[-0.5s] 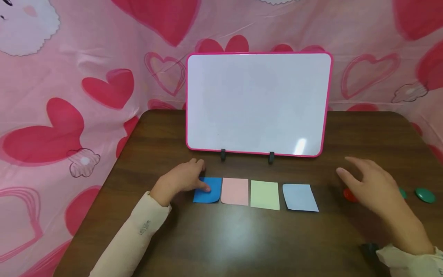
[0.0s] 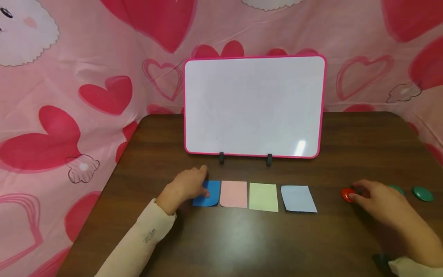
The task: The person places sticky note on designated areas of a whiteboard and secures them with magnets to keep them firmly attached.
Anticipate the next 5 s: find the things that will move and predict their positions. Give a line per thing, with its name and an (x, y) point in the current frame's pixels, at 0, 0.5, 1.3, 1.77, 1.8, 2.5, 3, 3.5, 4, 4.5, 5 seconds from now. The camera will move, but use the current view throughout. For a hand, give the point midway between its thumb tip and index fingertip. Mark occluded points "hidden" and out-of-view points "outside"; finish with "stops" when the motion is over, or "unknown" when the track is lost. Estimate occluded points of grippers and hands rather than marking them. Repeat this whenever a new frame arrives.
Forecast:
bright blue sticky note: (208, 194) (208, 194) (213, 195) (212, 193) (212, 193) (212, 192) (212, 189) (210, 179) (213, 165) (207, 150) (203, 138)
red round magnet: (348, 195) (348, 195) (348, 193) (346, 191) (345, 191) (342, 188) stops
left hand: (207, 186) (207, 186) (206, 187) (206, 186) (206, 186) (203, 189) (205, 182) (206, 172) (208, 155) (199, 142) (193, 132)
right hand: (354, 191) (352, 196) (350, 195) (349, 193) (348, 193) (344, 190) stops

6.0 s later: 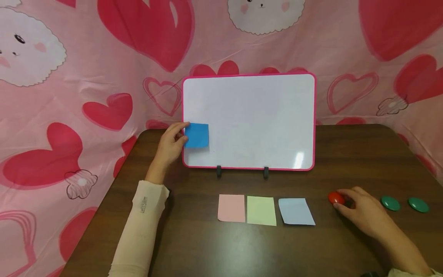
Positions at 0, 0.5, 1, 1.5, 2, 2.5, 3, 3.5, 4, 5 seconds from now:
bright blue sticky note: (197, 135) (200, 129) (197, 124) (196, 121) (196, 121) (197, 120) stops
left hand: (187, 129) (189, 123) (187, 117) (185, 114) (186, 114) (189, 115) (190, 116) (191, 118) (192, 118) (201, 118)

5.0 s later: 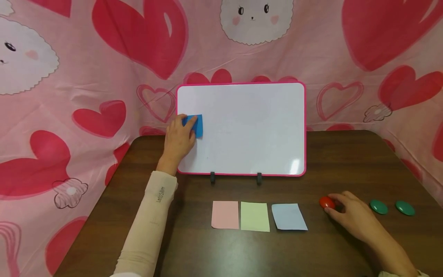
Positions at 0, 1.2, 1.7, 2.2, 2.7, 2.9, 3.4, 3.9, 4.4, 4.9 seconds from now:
red round magnet: (327, 203) (317, 186) (302, 177) (286, 164) (274, 156) (269, 154) (258, 149) (246, 143) (237, 141) (226, 139)
right hand: (330, 205) (319, 189) (303, 180) (288, 168) (275, 160) (271, 157) (259, 151) (246, 146) (237, 144) (227, 142)

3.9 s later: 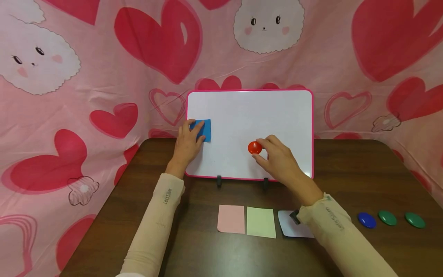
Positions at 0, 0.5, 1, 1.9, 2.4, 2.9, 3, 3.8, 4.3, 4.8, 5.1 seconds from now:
red round magnet: (255, 148) (246, 145) (236, 143) (221, 134) (214, 132) (210, 126) (209, 125) stops
left hand: (203, 129) (203, 128) (203, 128) (203, 129) (203, 129) (202, 128) (201, 129) (201, 128) (201, 131) (201, 140) (211, 160)
right hand: (255, 150) (246, 148) (236, 146) (221, 136) (213, 133) (208, 126) (206, 126) (205, 125) (212, 125) (230, 137) (250, 147)

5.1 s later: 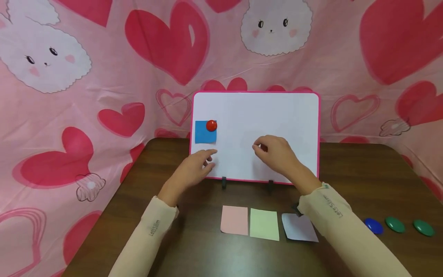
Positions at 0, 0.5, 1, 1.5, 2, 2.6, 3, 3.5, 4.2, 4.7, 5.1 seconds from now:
pink sticky note: (235, 220) (235, 220) (235, 220) (235, 220) (236, 220) (238, 222) (238, 224) (238, 223) (237, 206) (234, 193) (233, 189)
left hand: (216, 160) (223, 201) (229, 216) (229, 216) (228, 217) (231, 219) (231, 219) (233, 218) (236, 200) (232, 185) (228, 184)
right hand: (255, 148) (291, 173) (331, 195) (353, 207) unknown

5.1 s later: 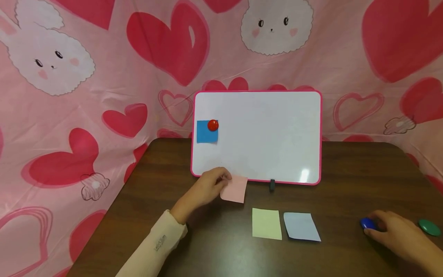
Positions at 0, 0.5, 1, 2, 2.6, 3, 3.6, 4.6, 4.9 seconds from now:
pink sticky note: (234, 189) (233, 177) (232, 173) (232, 172) (232, 161) (230, 151) (233, 139) (234, 129) (235, 129)
left hand: (229, 183) (229, 174) (228, 169) (227, 167) (228, 159) (227, 148) (227, 136) (229, 130) (231, 131)

